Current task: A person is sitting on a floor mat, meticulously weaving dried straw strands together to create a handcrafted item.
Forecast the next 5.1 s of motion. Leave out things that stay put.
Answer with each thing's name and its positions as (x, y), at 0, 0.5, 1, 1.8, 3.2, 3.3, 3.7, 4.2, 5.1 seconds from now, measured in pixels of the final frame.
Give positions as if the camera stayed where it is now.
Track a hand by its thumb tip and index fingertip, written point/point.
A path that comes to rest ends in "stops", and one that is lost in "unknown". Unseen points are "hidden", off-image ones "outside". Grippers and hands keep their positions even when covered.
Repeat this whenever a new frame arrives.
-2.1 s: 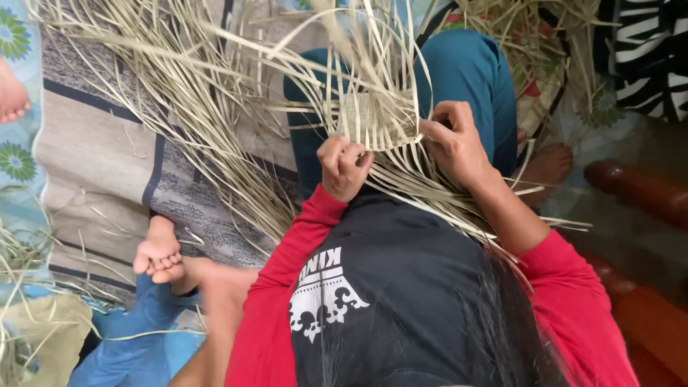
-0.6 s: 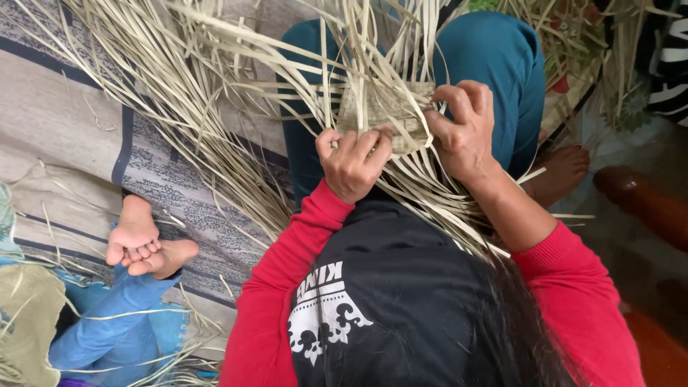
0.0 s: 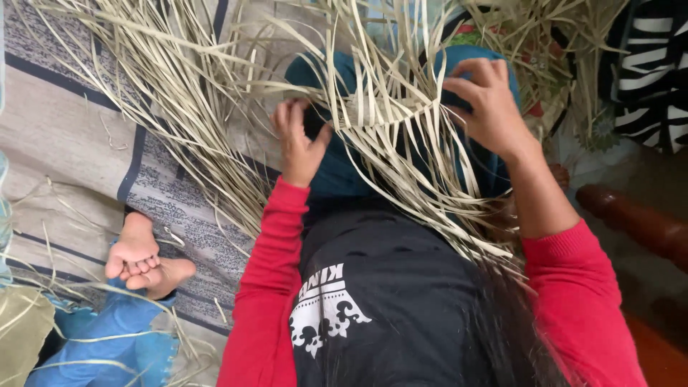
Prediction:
partly woven straw piece with long loose strands: (385, 116) (396, 102) (396, 75) (393, 79) (397, 71) (397, 71) (395, 68) (388, 75) (405, 66)
left hand: (332, 124)/(310, 101) (357, 126)/(357, 97) (361, 104)/(350, 95) (366, 104)/(348, 67) (358, 88)/(340, 92) (360, 80)/(345, 80) (358, 76)/(334, 82) (348, 85)/(332, 80) (360, 70)/(352, 78)
right hand: (449, 110)/(442, 85) (424, 106)/(429, 88) (424, 93)/(433, 91) (453, 81)/(442, 64) (428, 84)/(429, 67) (425, 77)/(425, 65) (440, 57)/(427, 64) (437, 62)/(431, 65) (435, 66)/(443, 79)

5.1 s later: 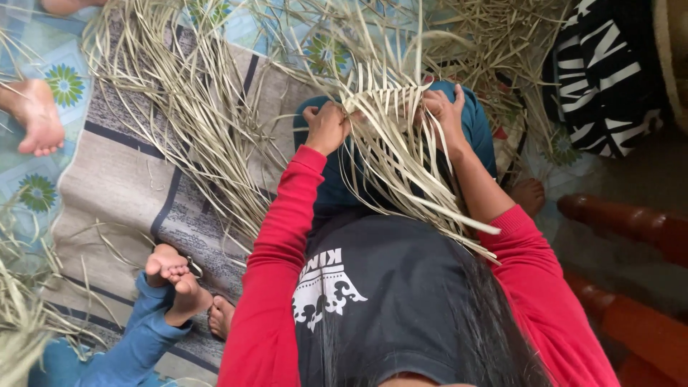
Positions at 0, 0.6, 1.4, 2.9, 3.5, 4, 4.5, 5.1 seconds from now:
single long straw strip: hidden hidden hidden (512, 83) (452, 130) (449, 111) (312, 59) (374, 93)
left hand: (352, 118)/(346, 125) (370, 105)/(350, 92) (377, 113)/(361, 123) (412, 115)/(409, 121) (412, 196)/(400, 205) (367, 200)/(364, 201) (324, 102)/(325, 110) (359, 94)/(364, 87)
right hand: (406, 107)/(415, 117) (405, 119)/(418, 100) (411, 120)/(418, 99) (632, 52)/(614, 63) (489, 49)/(470, 56) (530, 14)/(503, 9) outside (382, 93)/(385, 92)

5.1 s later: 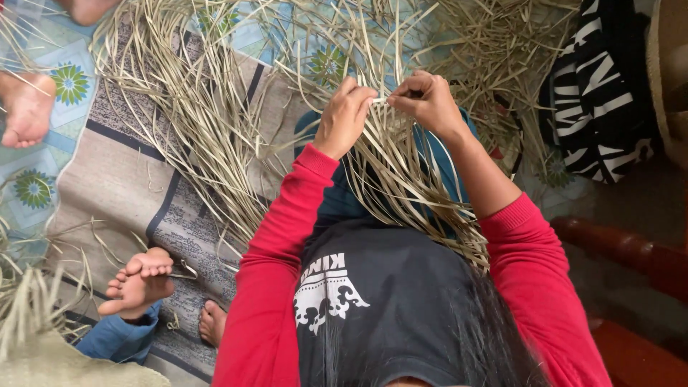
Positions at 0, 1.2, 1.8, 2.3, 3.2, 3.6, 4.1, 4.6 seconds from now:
left hand: (367, 101)/(372, 95) (365, 105)/(364, 109) (367, 107)/(368, 110) (370, 108)/(369, 109) (383, 115)/(375, 117) (382, 116)/(379, 115) (381, 114)/(374, 111) (385, 117)/(379, 114)
right hand: (389, 101)/(392, 101) (391, 105)/(395, 104) (376, 118)/(388, 117) (383, 126)/(381, 122) (384, 114)/(384, 118) (388, 92)/(388, 91) (375, 96)/(385, 96) (376, 87)/(382, 82)

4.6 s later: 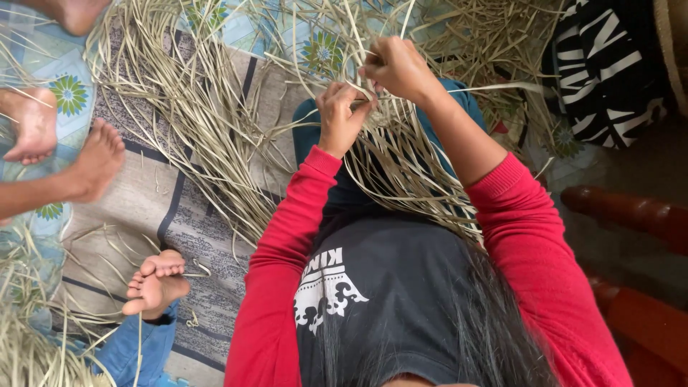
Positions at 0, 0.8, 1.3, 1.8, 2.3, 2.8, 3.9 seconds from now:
right hand: (362, 74)/(369, 68) (380, 102)/(390, 91) (382, 103)/(389, 108) (385, 74)/(381, 69) (376, 81)/(388, 80) (379, 80)/(381, 76) (381, 106)/(391, 112)

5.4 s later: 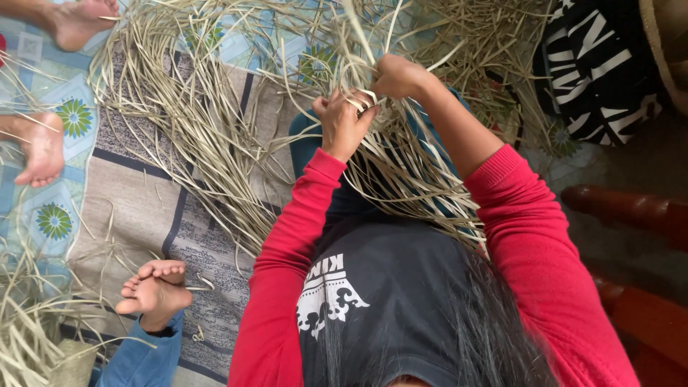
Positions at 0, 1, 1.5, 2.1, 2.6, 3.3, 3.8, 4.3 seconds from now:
left hand: (378, 108)/(371, 103) (362, 104)/(362, 107) (369, 103)/(368, 103) (380, 102)/(374, 94) (378, 115)/(380, 105) (372, 93)/(366, 106) (382, 101)/(375, 100) (386, 107)/(382, 108)
right hand: (380, 91)/(384, 92) (376, 117)/(382, 109) (390, 118)/(397, 119) (441, 125)/(441, 86) (378, 97)/(389, 102) (390, 113)/(389, 106) (390, 118)/(398, 119) (390, 103)/(387, 105)

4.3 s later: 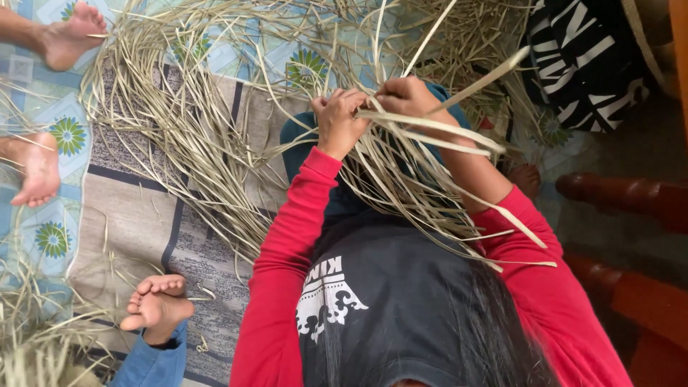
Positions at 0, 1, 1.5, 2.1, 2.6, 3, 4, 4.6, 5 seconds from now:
left hand: (375, 107)/(372, 109) (374, 103)/(368, 105) (375, 107)/(362, 110) (363, 97)/(363, 103) (364, 102)/(367, 100) (374, 105)/(369, 106) (385, 120)/(377, 120) (371, 118)/(376, 101) (372, 112)/(380, 103)
right hand: (378, 103)/(376, 106) (382, 96)/(384, 91) (367, 83)/(364, 78) (389, 126)/(382, 117) (378, 143)/(380, 139) (382, 122)/(387, 115) (384, 97)/(396, 100) (377, 106)/(375, 92) (395, 132)/(392, 125)

